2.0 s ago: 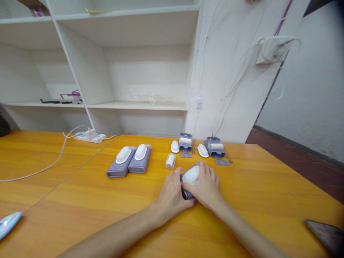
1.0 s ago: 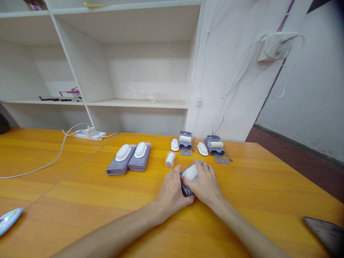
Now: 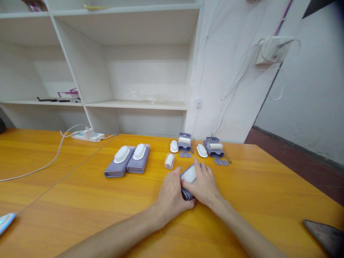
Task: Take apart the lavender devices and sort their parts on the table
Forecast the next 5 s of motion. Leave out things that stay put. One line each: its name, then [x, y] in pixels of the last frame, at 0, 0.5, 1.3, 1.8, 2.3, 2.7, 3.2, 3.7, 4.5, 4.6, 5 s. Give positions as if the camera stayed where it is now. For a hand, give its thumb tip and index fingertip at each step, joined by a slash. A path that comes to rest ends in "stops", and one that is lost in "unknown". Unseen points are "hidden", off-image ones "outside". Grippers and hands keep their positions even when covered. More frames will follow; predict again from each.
lavender device body: [188, 189] [187, 187] [191, 183] [191, 185] [192, 184] [191, 193] [192, 196] [196, 192] [198, 186] [197, 185] [192, 184]
white oval ribbed cover: [189, 175] [188, 174] [189, 175] [189, 175] [189, 174] [191, 180] [192, 182] [196, 178] [195, 173] stops
left hand: [194, 199]/[183, 168] [192, 198]/[183, 169] [184, 196]/[183, 170] [184, 197]/[184, 172] [189, 198]/[184, 172] [193, 199]/[187, 171] [197, 204]/[198, 170] [206, 195]/[193, 168] [201, 185]/[194, 163] [199, 186]/[192, 161] [194, 179]/[192, 169]
right hand: [183, 177]/[194, 159] [182, 176]/[191, 161] [195, 189]/[194, 169] [195, 190]/[194, 172] [196, 187]/[196, 169] [200, 179]/[196, 166] [191, 202]/[197, 166] [189, 202]/[203, 167] [198, 194]/[200, 168] [200, 194]/[201, 168] [202, 193]/[201, 168]

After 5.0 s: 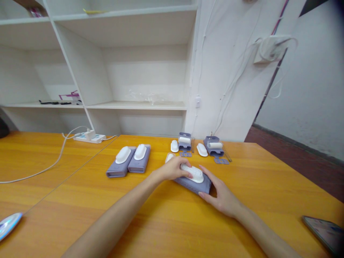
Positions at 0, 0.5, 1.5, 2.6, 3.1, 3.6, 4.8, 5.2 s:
lavender device body: [192, 183] [192, 184] [189, 185] [189, 184] [189, 182] [188, 182] [200, 174] [207, 187]
white oval ribbed cover: [193, 173] [195, 174] [196, 177] [193, 168] [166, 147] [163, 157] [162, 160] [162, 160]
lavender end cap: hidden hidden hidden [173, 181] [172, 178] [172, 178] [214, 169] [210, 210]
left hand: [194, 178]/[192, 169] [188, 183]/[199, 166] [190, 187]/[195, 173] [192, 178]/[197, 162] [172, 150]/[165, 139] [167, 156]/[161, 149] [200, 188]/[190, 169] [210, 183]/[205, 174]
right hand: [202, 192]/[201, 168] [202, 193]/[201, 167] [200, 194]/[200, 173] [201, 197]/[197, 174] [200, 195]/[198, 173] [200, 194]/[197, 173] [210, 170]/[207, 164] [209, 167]/[206, 164]

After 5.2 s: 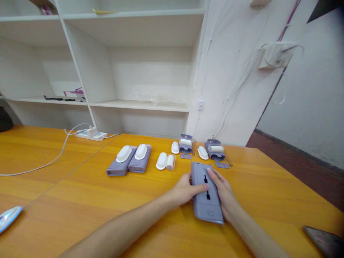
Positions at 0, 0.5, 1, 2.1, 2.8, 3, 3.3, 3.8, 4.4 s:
lavender device body: [206, 190] [191, 168] [190, 166] [193, 167] [192, 165] [191, 164] [192, 168] [187, 159] [163, 135]
lavender end cap: [209, 214] [193, 186] [194, 185] [197, 186] [199, 183] [199, 182] [196, 187] [197, 190] [212, 177]
thin metal spring: hidden hidden hidden hidden hidden hidden hidden [194, 177] [200, 166]
left hand: [210, 186]/[205, 177] [188, 163]/[189, 163] [185, 163]/[186, 163] [193, 167]/[193, 165] [192, 163]/[191, 160] [191, 162]/[189, 158] [193, 167]/[192, 163] [185, 156]/[187, 158] [165, 134]/[163, 135]
right hand: [209, 170]/[207, 167] [192, 185]/[189, 184] [193, 185]/[190, 181] [194, 188]/[195, 185] [197, 183]/[197, 181] [198, 181]/[198, 180] [197, 188]/[196, 185] [198, 194]/[196, 188] [216, 175]/[214, 178]

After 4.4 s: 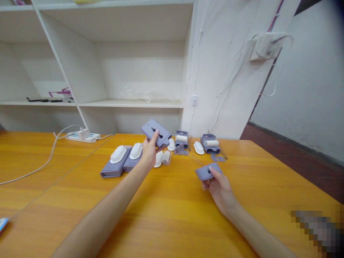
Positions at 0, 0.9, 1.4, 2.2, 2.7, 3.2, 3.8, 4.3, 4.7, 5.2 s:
lavender device body: [156, 133] [188, 165] stops
lavender end cap: [208, 172] [209, 168] [207, 170] [207, 167] [211, 166] [212, 166] [205, 168] [201, 171] [191, 182] [213, 170]
flat lavender slotted plate: [180, 149] [229, 147] [188, 147] [171, 170] [174, 171] [169, 176] [171, 178] [172, 176] stops
thin metal spring: [196, 162] [214, 154] [200, 160] hidden hidden hidden hidden hidden hidden hidden
left hand: [158, 132]/[157, 132] [188, 159]/[181, 158] [183, 154]/[182, 146] [172, 175]/[174, 167] [177, 171]/[175, 162] [175, 177]/[170, 158] [173, 179]/[173, 175] [171, 175]/[174, 168] [182, 185]/[183, 179] [170, 178]/[172, 173]
right hand: [211, 169]/[209, 173] [203, 170]/[208, 166] [200, 173]/[205, 166] [210, 172]/[208, 160] [216, 172]/[211, 160] [214, 171]/[213, 160] [208, 172]/[206, 161] [208, 176]/[204, 165] [199, 186]/[190, 175] [212, 172]/[212, 164]

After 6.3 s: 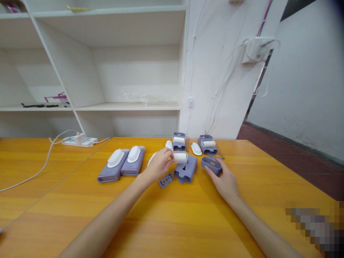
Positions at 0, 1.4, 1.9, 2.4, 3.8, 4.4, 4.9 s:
lavender device body: [186, 170] [191, 178] [190, 177] stops
white oval ribbed cover: [152, 159] [152, 159] [156, 158] [170, 179] [167, 182] stops
lavender end cap: [212, 166] hidden [190, 158] [189, 158] [187, 158] stops
thin metal spring: hidden [152, 172] [152, 172] [152, 172] [152, 187] [160, 145] [163, 150]
white cylindrical roll: [180, 158] [191, 168] [189, 168] stops
left hand: [173, 160]/[175, 161] [191, 177]/[189, 165] [167, 164]/[162, 157] [179, 189]/[177, 173] [149, 188]/[153, 187] [161, 148]/[158, 145] [165, 149]/[162, 149]

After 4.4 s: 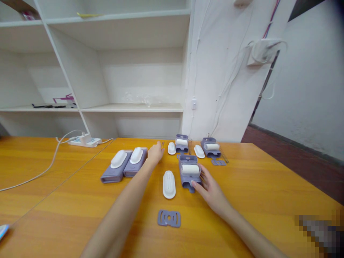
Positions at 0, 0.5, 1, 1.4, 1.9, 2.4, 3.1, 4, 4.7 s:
lavender device body: [190, 180] [189, 181] [183, 181] [165, 184] [157, 176] [157, 173] [159, 163] [159, 154] [161, 151]
white oval ribbed cover: [169, 184] [169, 184] [157, 206] [155, 209] stops
lavender end cap: [189, 161] [188, 161] [182, 161] [162, 163] [155, 157] [156, 156] [157, 148] [158, 141] [160, 140]
white cylindrical roll: [190, 170] [189, 170] [183, 171] [164, 171] [156, 166] [156, 164] [156, 155] [157, 146] [162, 145]
left hand: [163, 149]/[161, 146] [168, 151]/[165, 151] [167, 186]/[164, 180] [166, 188]/[159, 166] [159, 176]/[153, 167] [163, 171]/[149, 160] [161, 167]/[151, 155] [161, 155]/[154, 142] [169, 146]/[154, 136]
right hand: [194, 181]/[197, 164] [194, 185]/[199, 163] [190, 186]/[186, 170] [170, 192]/[164, 170] [161, 182]/[156, 164] [168, 194]/[160, 171] [190, 201]/[181, 175] stops

